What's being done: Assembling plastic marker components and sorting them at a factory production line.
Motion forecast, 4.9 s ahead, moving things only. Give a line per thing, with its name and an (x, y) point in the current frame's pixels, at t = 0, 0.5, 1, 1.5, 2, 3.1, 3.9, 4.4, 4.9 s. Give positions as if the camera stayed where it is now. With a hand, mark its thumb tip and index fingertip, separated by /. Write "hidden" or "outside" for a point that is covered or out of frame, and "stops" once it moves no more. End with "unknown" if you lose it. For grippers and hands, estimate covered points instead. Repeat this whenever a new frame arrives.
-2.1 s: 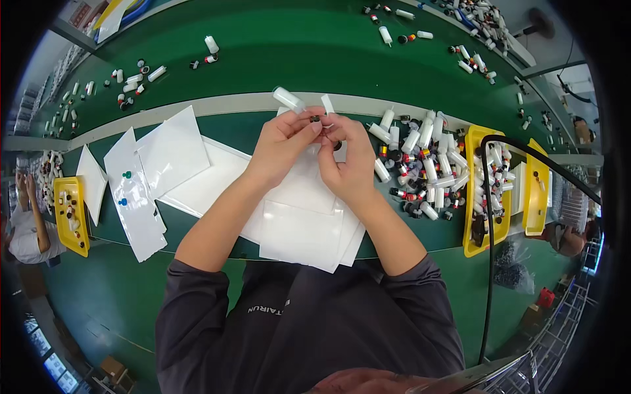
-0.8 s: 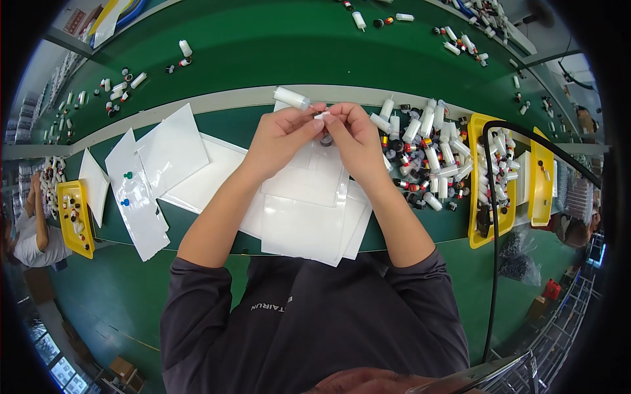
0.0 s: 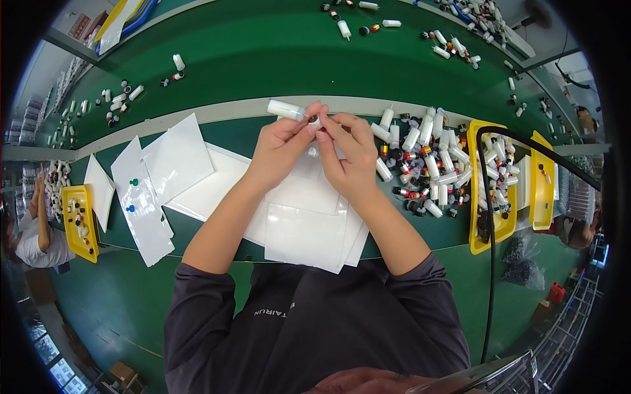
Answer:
white marker barrel assembly: (286, 109) (245, 63) (143, 78) stops
white marker barrel assembly: (344, 29) (344, 29) (344, 29) (334, 26) (285, 101) (301, 104) (316, 101) (326, 103) (326, 103)
glossy white label sheet: (307, 184) (307, 184) (307, 184) (312, 168) (307, 189) stops
small white sticker: hidden hidden hidden hidden (343, 100) (348, 109) (338, 127) (336, 139) (332, 134)
left hand: (310, 129)/(320, 110) (234, 79)/(230, 68) (312, 33)/(320, 19) (318, 46)/(320, 49) (289, 104)/(308, 96) (328, 131)/(334, 112) (329, 136)/(335, 116) (331, 146)/(339, 120) (329, 142)/(338, 120)
right hand: (323, 137)/(323, 119) (323, 173)/(323, 166) (323, 172)/(324, 168) (328, 156)/(332, 149) (321, 144)/(341, 110) (335, 142)/(353, 119) (343, 136)/(349, 131) (345, 132)/(342, 132) (340, 134)/(341, 132)

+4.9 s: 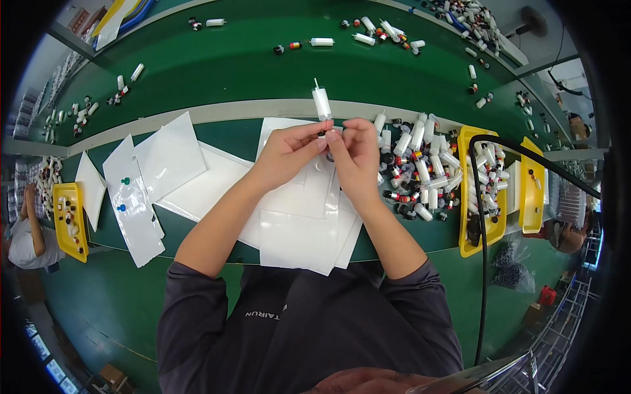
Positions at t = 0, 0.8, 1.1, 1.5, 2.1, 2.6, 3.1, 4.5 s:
white marker barrel assembly: (321, 102) (210, 59) (135, 81) stops
white marker barrel assembly: (321, 41) (321, 41) (310, 36) (367, 65) (309, 135) (320, 111) (307, 105) (317, 106)
small white sticker: hidden hidden hidden hidden hidden (339, 113) (337, 119) (322, 139)
left hand: (321, 144)/(331, 122) (195, 76)/(193, 68) (294, 46)/(284, 38) (307, 80)/(313, 85) (292, 133)/(302, 142) (309, 135)/(327, 115) (317, 137)/(326, 122) (321, 143)/(329, 125)
right hand: (332, 136)/(334, 133) (313, 181)/(315, 175) (313, 180)/(317, 174) (326, 165)/(331, 161) (319, 151)/(325, 145) (321, 151)/(343, 123) (328, 149)/(344, 127) (332, 142)/(333, 135)

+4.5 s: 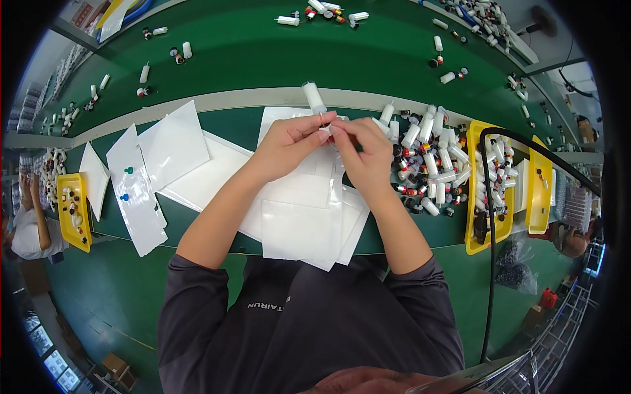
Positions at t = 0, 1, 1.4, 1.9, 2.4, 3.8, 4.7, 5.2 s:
white marker barrel assembly: (314, 98) (116, 75) stops
white marker barrel assembly: (288, 21) (269, 18) (263, 52) (309, 93) (312, 97) (313, 97) (309, 97) (275, 80)
small white sticker: hidden hidden hidden (348, 100) (363, 100) (334, 125) (332, 122) (305, 91)
left hand: (325, 133)/(334, 113) (265, 28)/(258, 18) (254, 38)/(274, 44) (308, 100)/(327, 88) (319, 114)/(330, 103) (334, 138)/(340, 115) (327, 123)/(336, 114) (303, 93)/(304, 82)
right hand: (337, 132)/(337, 125) (327, 170)/(330, 164) (328, 151)/(332, 145) (331, 134)/(350, 110) (343, 127)/(363, 107) (344, 128)/(343, 130) (342, 120)/(344, 117) (336, 141)/(328, 130)

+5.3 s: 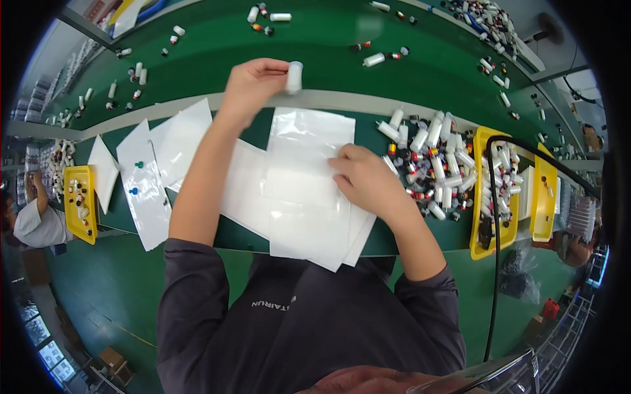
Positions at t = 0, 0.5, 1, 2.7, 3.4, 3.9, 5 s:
white marker barrel assembly: (294, 77) (169, 61) stops
white marker barrel assembly: (280, 17) (280, 17) (324, 151) (316, 90) (315, 91) (331, 104) (188, 48)
small white sticker: hidden hidden hidden (355, 106) (350, 125) (345, 141) hidden
left hand: (294, 81)/(291, 72) (238, 33)/(253, 23) (323, 104)/(329, 117) (339, 123)/(351, 112) (341, 135)/(347, 119) (346, 151)/(350, 134) (182, 55)/(177, 50)
right hand: (342, 174)/(339, 168) (339, 171)/(341, 166) (340, 174)/(339, 163) (344, 139)/(360, 114) (356, 136)/(360, 128) (354, 139)/(356, 142) (297, 171)/(297, 162)

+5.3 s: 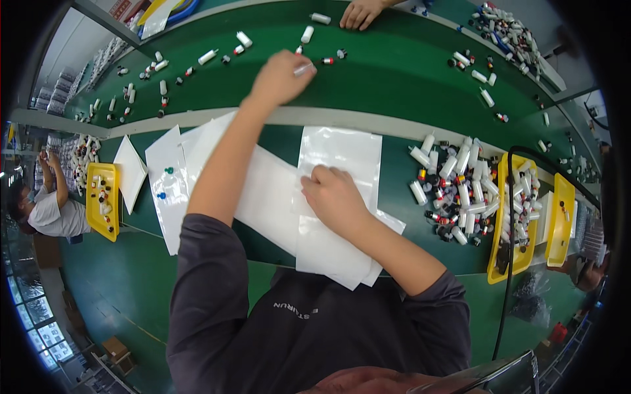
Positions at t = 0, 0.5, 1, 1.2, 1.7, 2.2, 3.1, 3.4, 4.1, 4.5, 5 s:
white marker barrel assembly: (303, 69) (294, 60) (257, 175) (258, 205) stops
white marker barrel assembly: (307, 34) (307, 34) (307, 34) (307, 34) (279, 25) (264, 152) (339, 122) (325, 121) (331, 124) (336, 127) (337, 141)
small white sticker: hidden hidden hidden hidden hidden (313, 180) (377, 145) (369, 150) (360, 149) (354, 150) (363, 145)
left hand: (310, 69)/(305, 62) (310, 62)/(306, 59) (267, 167)/(266, 171) (270, 148)/(263, 148) (282, 34)/(278, 42) (265, 151)/(281, 159) (355, 148)/(362, 132) (356, 149)/(360, 133) (356, 159)/(361, 140) (359, 158)/(362, 141) (358, 149)/(367, 133)
right hand: (311, 195)/(311, 189) (313, 205)/(310, 199) (312, 207)/(309, 196) (313, 204)/(308, 194) (308, 198)/(308, 194) (323, 187)/(325, 181) (368, 160)/(374, 153) (366, 162)/(369, 155) (366, 152)/(368, 143) (361, 154)/(364, 146) (367, 150)/(374, 142)

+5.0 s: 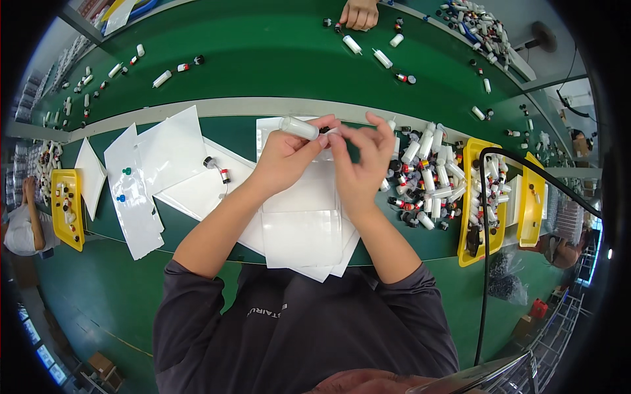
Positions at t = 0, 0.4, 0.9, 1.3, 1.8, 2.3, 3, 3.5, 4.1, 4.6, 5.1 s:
white marker barrel assembly: (222, 197) (222, 197) (222, 197) (217, 194) (211, 79) (296, 83) (302, 93) (305, 93) (309, 97) (316, 100) (318, 103)
white marker barrel assembly: (300, 128) (273, 98) (216, 22) stops
small white sticker: hidden hidden hidden hidden (328, 132) (373, 102) (371, 97) (349, 100) (331, 131) (326, 133) (325, 135)
left hand: (325, 138)/(334, 121) (301, 96)/(303, 78) (235, 135)/(215, 136) (213, 172)/(227, 164) (219, 118)/(230, 106) (316, 116)/(324, 96) (321, 131)/(328, 108) (316, 127)/(324, 107) (322, 140)/(328, 113) (323, 144)/(330, 117) (325, 145)/(331, 119)
right hand: (334, 138)/(341, 129) (313, 164)/(313, 142) (278, 189)/(277, 184) (283, 183)/(287, 177) (336, 143)/(338, 138) (345, 141)/(376, 111) (335, 142)/(369, 107) (327, 143)/(352, 111) (344, 132)/(340, 129) (338, 131)/(334, 131) (333, 134)/(334, 132)

